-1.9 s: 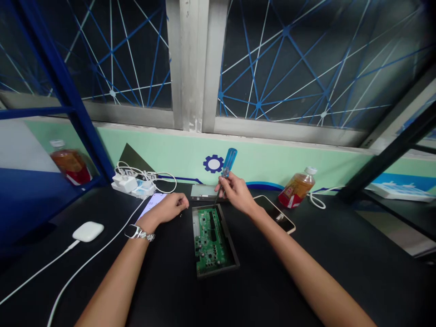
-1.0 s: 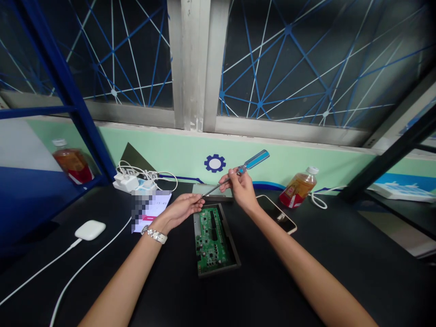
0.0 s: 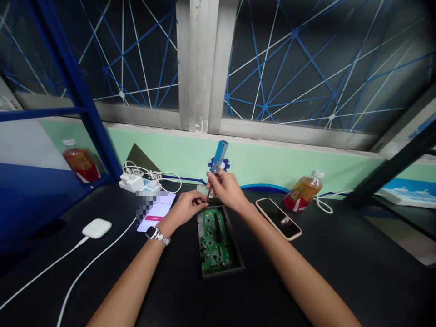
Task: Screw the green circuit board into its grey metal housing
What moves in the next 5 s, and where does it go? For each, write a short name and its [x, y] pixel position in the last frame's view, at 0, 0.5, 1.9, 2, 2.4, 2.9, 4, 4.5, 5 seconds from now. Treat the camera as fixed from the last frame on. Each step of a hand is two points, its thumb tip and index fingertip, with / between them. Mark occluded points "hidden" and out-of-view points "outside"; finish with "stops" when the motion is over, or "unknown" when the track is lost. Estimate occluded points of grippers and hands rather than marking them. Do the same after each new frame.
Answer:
blue-handled screwdriver: [216, 167] [209, 175] stops
right hand: [210, 175]/[210, 182] [202, 182]/[203, 188] [202, 188]/[207, 192] [202, 188]/[209, 192] [204, 191]/[200, 188] [203, 191]/[208, 193] [204, 189]/[202, 186] [204, 189]/[209, 190] [206, 189]/[205, 192]

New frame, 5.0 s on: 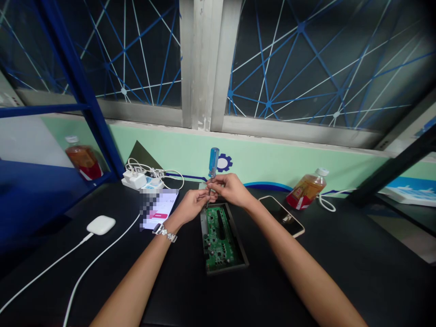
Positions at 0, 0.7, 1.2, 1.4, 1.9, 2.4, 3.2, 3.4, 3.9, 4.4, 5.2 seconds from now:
blue-handled screwdriver: [212, 174] [210, 174] [213, 173] [211, 174] [210, 176] [212, 179] [210, 178] [209, 176] [267, 174] [285, 205] [269, 209]
grey metal housing with green circuit board: [223, 237] [223, 237] [223, 237] [223, 237] [223, 237] [223, 237] [223, 237] [223, 237] [226, 242] [231, 247] [224, 237]
left hand: [214, 198]/[217, 197] [213, 197]/[216, 196] [212, 198]/[212, 203] [213, 197]/[215, 201] [201, 207]/[203, 210] [201, 207]/[201, 211] [203, 206]/[202, 211] [203, 207]/[202, 211] [215, 213]/[213, 201] [237, 232]/[229, 224] [189, 213]/[192, 213]
right hand: [210, 186]/[209, 189] [210, 178]/[209, 178] [209, 176]/[219, 183] [210, 175]/[213, 170] [208, 178]/[215, 185] [205, 178]/[217, 187] [204, 180]/[201, 181] [203, 179]/[202, 182] [273, 168]/[259, 172] [288, 195]/[284, 199] [268, 205]/[265, 209]

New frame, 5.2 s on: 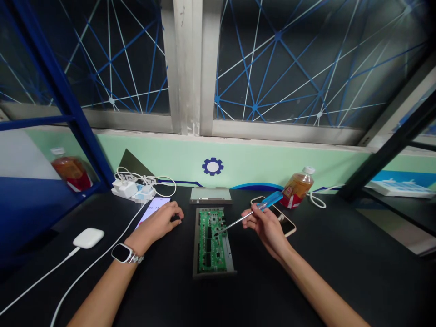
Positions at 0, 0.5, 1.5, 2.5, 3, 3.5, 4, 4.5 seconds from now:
blue-handled screwdriver: [256, 210] [253, 212] [261, 209] [259, 174] [227, 176] [225, 180] stops
small screw: hidden hidden [210, 211] [218, 204] hidden hidden hidden hidden
left hand: [179, 219]/[182, 219] [183, 218]/[183, 220] [206, 211]/[208, 212] [218, 205]/[219, 206] [224, 205]/[225, 205] [222, 207]/[223, 207] [221, 207]/[223, 208] [225, 203]/[223, 204]
right hand: [254, 206]/[253, 210] [252, 208]/[252, 213] [259, 208]/[259, 209] [254, 175]/[252, 179] [221, 183]/[225, 187] [220, 187]/[225, 189] [218, 187]/[226, 190] [217, 190]/[221, 189]

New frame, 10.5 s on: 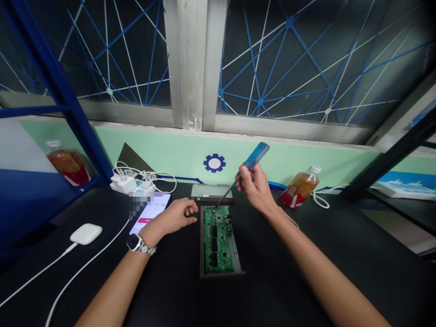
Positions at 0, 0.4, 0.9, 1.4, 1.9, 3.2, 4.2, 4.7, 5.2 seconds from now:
blue-handled screwdriver: [244, 170] [240, 176] [240, 177] [240, 177] [242, 176] [240, 172] [241, 172] [234, 171] [220, 171]
small screw: hidden hidden [203, 211] [203, 209] [204, 207] [207, 200] [207, 204] [207, 205] hidden
left hand: [196, 219]/[198, 213] [193, 221]/[194, 224] [201, 211]/[201, 213] [203, 211]/[202, 214] [204, 209]/[203, 212] [207, 205]/[207, 208] [208, 207]/[208, 210] stops
right hand: [242, 169]/[242, 173] [243, 170]/[240, 177] [243, 171]/[241, 178] [245, 171]/[242, 176] [246, 170]/[244, 175] [244, 166]/[243, 171] [244, 168]/[243, 173] [233, 170]/[233, 172] [215, 172]/[217, 167]

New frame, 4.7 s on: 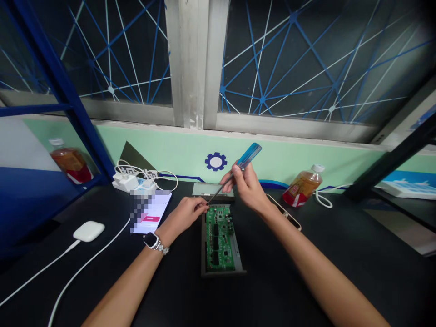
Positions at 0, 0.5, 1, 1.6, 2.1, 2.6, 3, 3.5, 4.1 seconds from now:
blue-handled screwdriver: [236, 170] [221, 170] [216, 175] stops
left hand: [209, 207]/[208, 210] [210, 207]/[210, 210] [210, 204]/[211, 205] [215, 201]/[213, 200] [214, 199]/[217, 198] [213, 199]/[212, 200] [213, 199]/[217, 199] [214, 199]/[210, 200] [216, 200]/[213, 196]
right hand: [235, 168]/[234, 170] [216, 171]/[218, 166] [211, 177]/[213, 171] [207, 178]/[210, 173] [208, 188]/[205, 187] [204, 187]/[211, 188] [210, 190]/[206, 189] [206, 187]/[212, 190] [209, 187]/[213, 188]

